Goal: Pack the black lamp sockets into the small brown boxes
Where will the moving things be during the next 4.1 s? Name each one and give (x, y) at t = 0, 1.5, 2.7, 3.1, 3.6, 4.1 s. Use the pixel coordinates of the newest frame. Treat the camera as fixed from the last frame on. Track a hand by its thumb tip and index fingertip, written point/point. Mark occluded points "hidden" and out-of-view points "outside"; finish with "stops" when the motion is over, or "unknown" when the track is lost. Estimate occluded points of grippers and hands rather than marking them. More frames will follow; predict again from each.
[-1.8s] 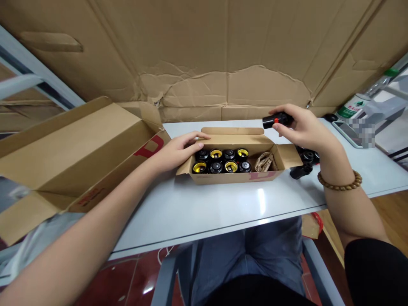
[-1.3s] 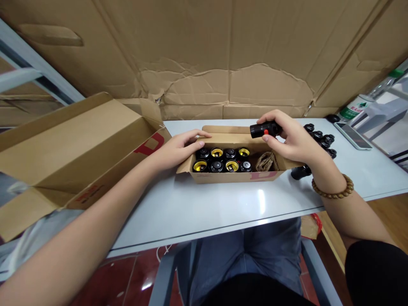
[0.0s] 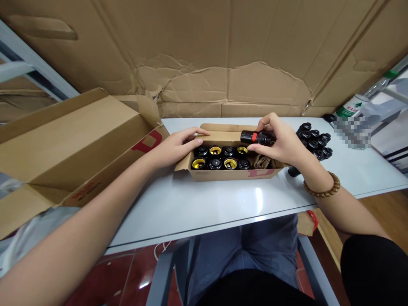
black lamp socket: (256, 138) (261, 131) (259, 133) (260, 134) stops
right hand: (248, 147)/(258, 133) (250, 144)/(246, 125) (261, 140)/(245, 127) (264, 142)/(250, 132) (256, 144)/(248, 132) (255, 145)/(249, 134)

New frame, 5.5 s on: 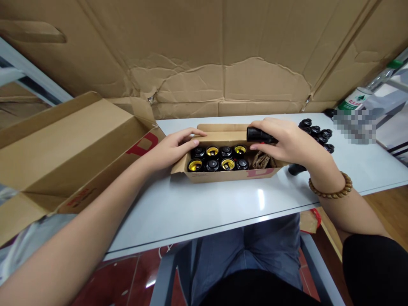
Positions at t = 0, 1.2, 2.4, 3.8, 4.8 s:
black lamp socket: (259, 135) (261, 142) (256, 148) (251, 153) (251, 153)
left hand: (201, 141)/(205, 137) (201, 141)/(205, 137) (202, 141)/(205, 137) (180, 115)/(196, 124) (206, 150)/(185, 120)
right hand: (251, 145)/(245, 134) (256, 149)/(253, 144) (255, 154)/(259, 149) (273, 122)/(266, 126) (261, 127)/(263, 111)

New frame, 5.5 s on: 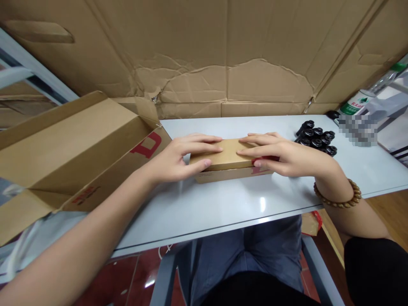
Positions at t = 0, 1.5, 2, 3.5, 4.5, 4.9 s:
small brown cardboard box: (232, 159) (231, 120) (233, 118) hidden hidden hidden
small brown cardboard box: (80, 162) (80, 162) (68, 158) (242, 138) (236, 151) (234, 152)
black lamp socket: hidden hidden hidden (274, 115) (243, 140) (242, 139)
left hand: (211, 161)/(224, 152) (181, 121)/(181, 122) (174, 124)/(151, 109) (271, 165)/(272, 160) (207, 157)/(214, 162) (205, 158)/(213, 161)
right hand: (255, 163)/(236, 156) (233, 124)/(225, 113) (243, 121)/(242, 108) (269, 121)/(266, 116) (238, 148)/(235, 140) (235, 150)/(232, 140)

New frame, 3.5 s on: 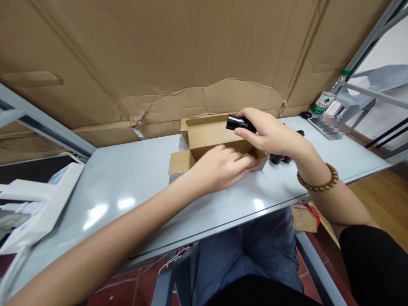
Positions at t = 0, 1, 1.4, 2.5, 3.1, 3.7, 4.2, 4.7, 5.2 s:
small brown cardboard box: (220, 146) (220, 159) stops
black lamp socket: (240, 124) (222, 148) (219, 147) (221, 144) (223, 147) (223, 143) (225, 144) (223, 142) (225, 140)
left hand: (247, 167)/(249, 163) (189, 167)/(197, 171) (188, 168)/(196, 171) (186, 164)/(192, 168) (185, 163)/(189, 169) stops
right hand: (236, 130)/(235, 125) (218, 156)/(215, 149) (214, 158)/(210, 149) (211, 153)/(210, 142) (221, 150)/(213, 144) (212, 151)/(211, 139) (217, 150)/(214, 141) (212, 151)/(214, 140) (213, 150)/(215, 138)

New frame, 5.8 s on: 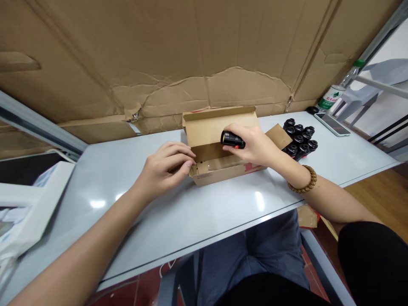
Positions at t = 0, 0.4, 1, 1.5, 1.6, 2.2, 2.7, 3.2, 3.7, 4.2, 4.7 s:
black lamp socket: (233, 140) (232, 141) (233, 141) (232, 138) (233, 138) (233, 137) (234, 141) (232, 138) (225, 143) (204, 158) (204, 157)
left hand: (190, 160)/(194, 168) (189, 161)/(195, 168) (190, 161)/(194, 168) (189, 161)/(194, 168) (190, 161)/(194, 168) (189, 160)/(195, 167) (189, 160)/(194, 168) (189, 160)/(194, 167) (189, 158)/(193, 161) stops
right hand: (225, 146)/(221, 137) (219, 152)/(218, 137) (223, 148)/(220, 138) (221, 145)/(222, 137) (221, 148)/(223, 136) (221, 145)/(223, 138) (224, 148)/(223, 139) (220, 148)/(222, 139) (221, 152)/(216, 142) (206, 163)/(196, 159) (203, 163)/(204, 154)

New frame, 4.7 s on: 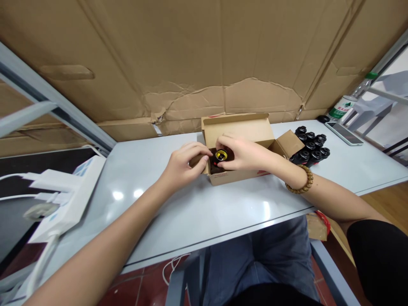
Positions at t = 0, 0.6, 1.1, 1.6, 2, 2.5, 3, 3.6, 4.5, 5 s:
black lamp socket: hidden hidden hidden hidden (292, 106) (246, 138) (241, 152) (239, 150) stops
right hand: (220, 163)/(221, 155) (218, 163)/(211, 159) (220, 161)/(218, 157) (289, 129)/(293, 125) (288, 104)/(288, 103) (238, 153)/(244, 136) (232, 160)/(236, 151) (235, 155)/(233, 149) (237, 156)/(233, 147) (239, 154)/(230, 147)

